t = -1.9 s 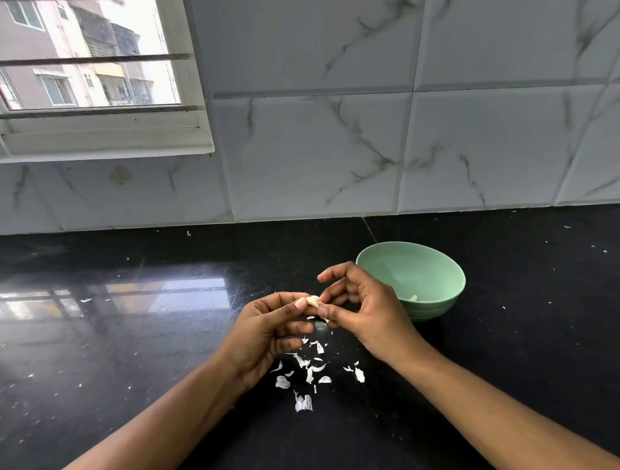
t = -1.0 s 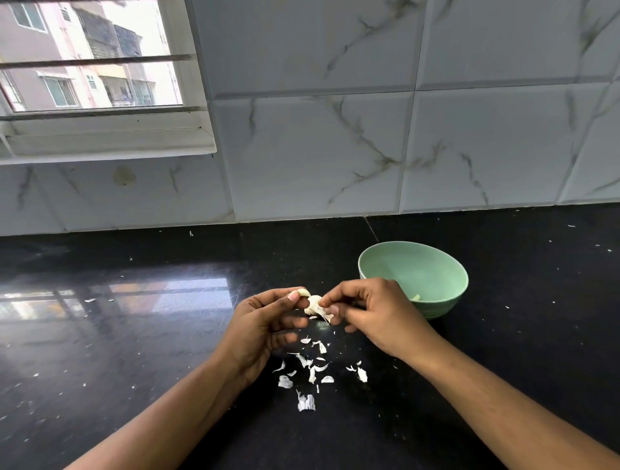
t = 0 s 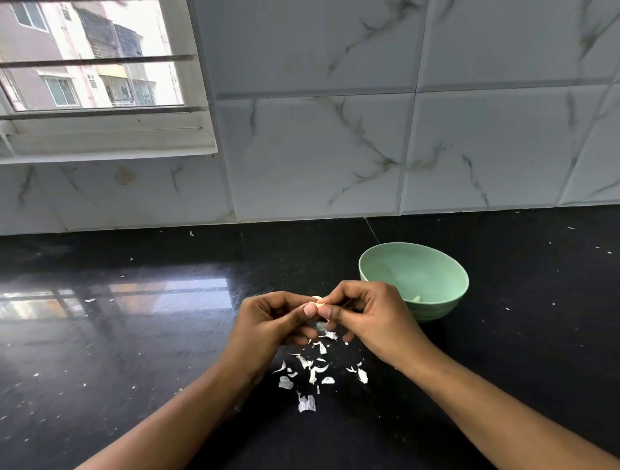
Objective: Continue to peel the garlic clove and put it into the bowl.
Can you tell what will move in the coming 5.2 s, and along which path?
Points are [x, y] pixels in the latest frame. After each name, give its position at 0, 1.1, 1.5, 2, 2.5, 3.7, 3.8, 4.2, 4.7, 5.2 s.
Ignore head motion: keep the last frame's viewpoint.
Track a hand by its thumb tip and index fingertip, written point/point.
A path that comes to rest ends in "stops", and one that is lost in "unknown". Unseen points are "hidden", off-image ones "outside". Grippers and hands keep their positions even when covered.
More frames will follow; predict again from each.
small garlic clove: [318, 305] [300, 297] [308, 305] [316, 308] [318, 307] [312, 302] [309, 299] [313, 304] [319, 307] [311, 307]
left hand: [318, 310]/[323, 305] [300, 303]/[299, 296] [299, 300]/[300, 312] [321, 309]/[312, 327] [319, 314]/[320, 294] [308, 305]/[307, 304] [304, 304]/[304, 304] [307, 307]/[310, 307] [318, 310]/[315, 309] [307, 304]/[307, 309]
right hand: [317, 308]/[321, 311] [331, 324]/[319, 326] [320, 315]/[347, 319] [311, 322]/[313, 306] [318, 316]/[321, 301] [322, 307]/[318, 310] [321, 322]/[313, 299] [329, 300]/[315, 278] [317, 308]/[330, 310] [322, 313]/[308, 283]

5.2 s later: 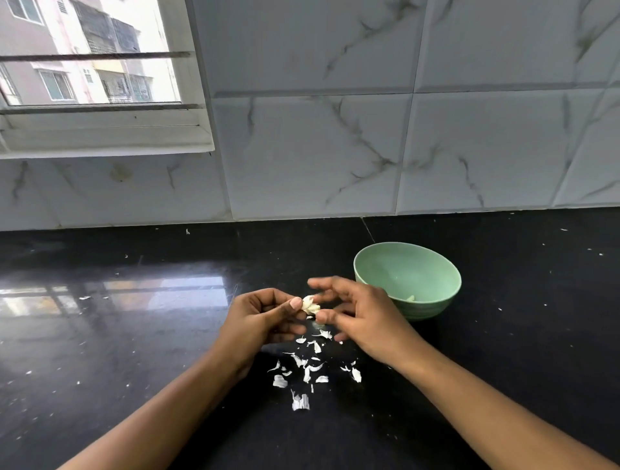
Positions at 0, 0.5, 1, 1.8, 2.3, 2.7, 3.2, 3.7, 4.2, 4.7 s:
green bowl: [408, 279] [408, 279] [408, 279] [408, 279] [408, 279] [408, 279] [408, 279] [410, 280] [426, 291] [411, 291]
small garlic clove: [306, 306] [308, 307] [316, 301] [312, 312] [310, 311] [318, 296] [358, 252] [415, 261] [416, 330] hidden
left hand: [303, 303]/[303, 308] [314, 308]/[307, 311] [311, 301]/[308, 317] [311, 312]/[320, 331] [311, 302]/[315, 328] [314, 314]/[306, 304] [322, 268]/[325, 260] [362, 284]/[376, 267] [367, 280]/[391, 255] [373, 272]/[387, 276]
right hand: [317, 313]/[304, 283] [311, 314]/[309, 306] [320, 297]/[312, 302] [309, 301]/[316, 317] [310, 308]/[313, 312] [319, 299]/[319, 293] [358, 257]/[360, 252] [413, 261]/[411, 255] [422, 283]/[403, 281] [392, 254]/[389, 248]

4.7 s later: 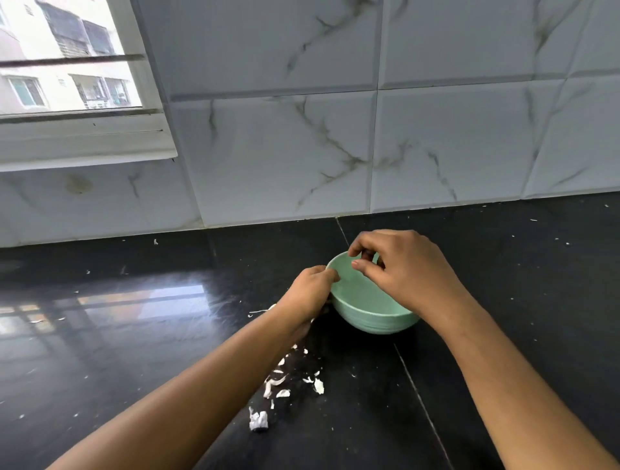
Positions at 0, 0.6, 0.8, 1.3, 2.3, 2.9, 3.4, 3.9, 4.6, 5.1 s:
garlic clove with thin stem: hidden [281, 325] [282, 322] [295, 319] [294, 335] [284, 335] [290, 339] [282, 338] [286, 336] [279, 343]
left hand: [337, 277]/[351, 280] [242, 330]/[245, 329] [255, 333]/[265, 324] [271, 333]/[281, 317] [250, 355]/[286, 356] [257, 381]/[270, 360] [245, 374]/[272, 377] [238, 363]/[275, 365] [249, 347]/[270, 335] [255, 358]/[269, 330]
right hand: [349, 259]/[347, 253] [281, 315]/[287, 310] [281, 318]/[287, 314] [297, 316]/[294, 307] [296, 329]/[290, 331] [281, 320]/[283, 330] [290, 321]/[291, 332] [281, 318]/[286, 331] [287, 333]/[284, 328] [277, 342]/[276, 337]

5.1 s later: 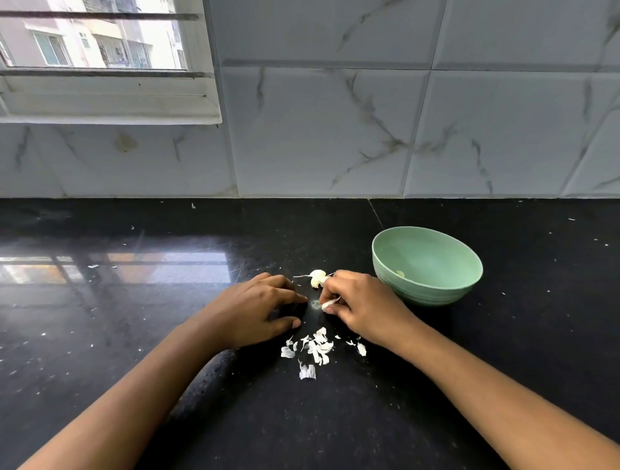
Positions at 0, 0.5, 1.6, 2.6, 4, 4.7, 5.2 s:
garlic clove with thin stem: [328, 305] [324, 309] [317, 285] [308, 280] [315, 286] [323, 292] [324, 296]
left hand: [301, 318]/[312, 296] [295, 332]/[310, 294] [312, 294]/[319, 270] [307, 282]/[309, 280] [314, 289]/[312, 288] [322, 297]/[320, 293] [327, 303]/[321, 299]
right hand: [323, 306]/[322, 301] [320, 311]/[324, 309] [321, 292]/[315, 284] [326, 314]/[322, 312] [325, 295]/[337, 295] [326, 289]/[325, 293] [322, 298]/[329, 301]

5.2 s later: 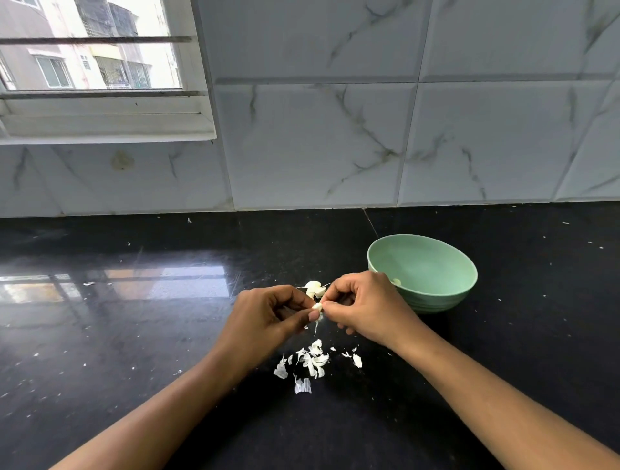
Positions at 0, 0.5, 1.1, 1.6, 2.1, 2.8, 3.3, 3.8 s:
left hand: [321, 314]/[315, 310] [328, 309]/[318, 305] [317, 309]/[314, 305] [319, 311]/[315, 303] [314, 307]/[313, 301] stops
right hand: [315, 309]/[323, 312] [307, 311]/[327, 314] [321, 294]/[322, 300] [321, 297]/[321, 307] [321, 293]/[321, 298] [320, 294]/[326, 299] [319, 287]/[318, 297] [318, 289]/[319, 300]

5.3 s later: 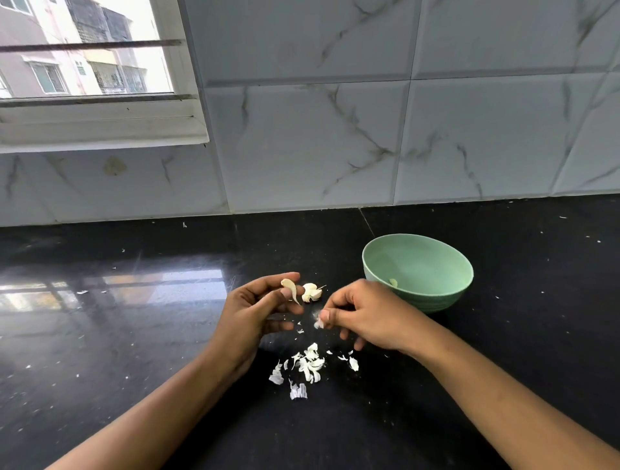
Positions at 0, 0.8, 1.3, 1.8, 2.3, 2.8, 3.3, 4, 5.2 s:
garlic clove with thin stem: [290, 287] [299, 296] [315, 310] [309, 311] [310, 309] [308, 306] [308, 303] [302, 300] [308, 305]
left hand: [290, 291]/[300, 277] [297, 300]/[317, 293] [318, 310]/[321, 325] [325, 321]/[317, 319] [313, 318]/[309, 311] [317, 320]/[313, 308] [313, 315]/[312, 304] [303, 310]/[300, 297] [307, 317]/[303, 303]
right hand: [315, 312]/[317, 326] [316, 300]/[313, 308] [309, 308]/[306, 299] [314, 308]/[320, 307] [312, 306]/[319, 309] [310, 301]/[317, 306] [311, 292]/[318, 294] [318, 322]/[319, 316] [317, 308]/[320, 311]

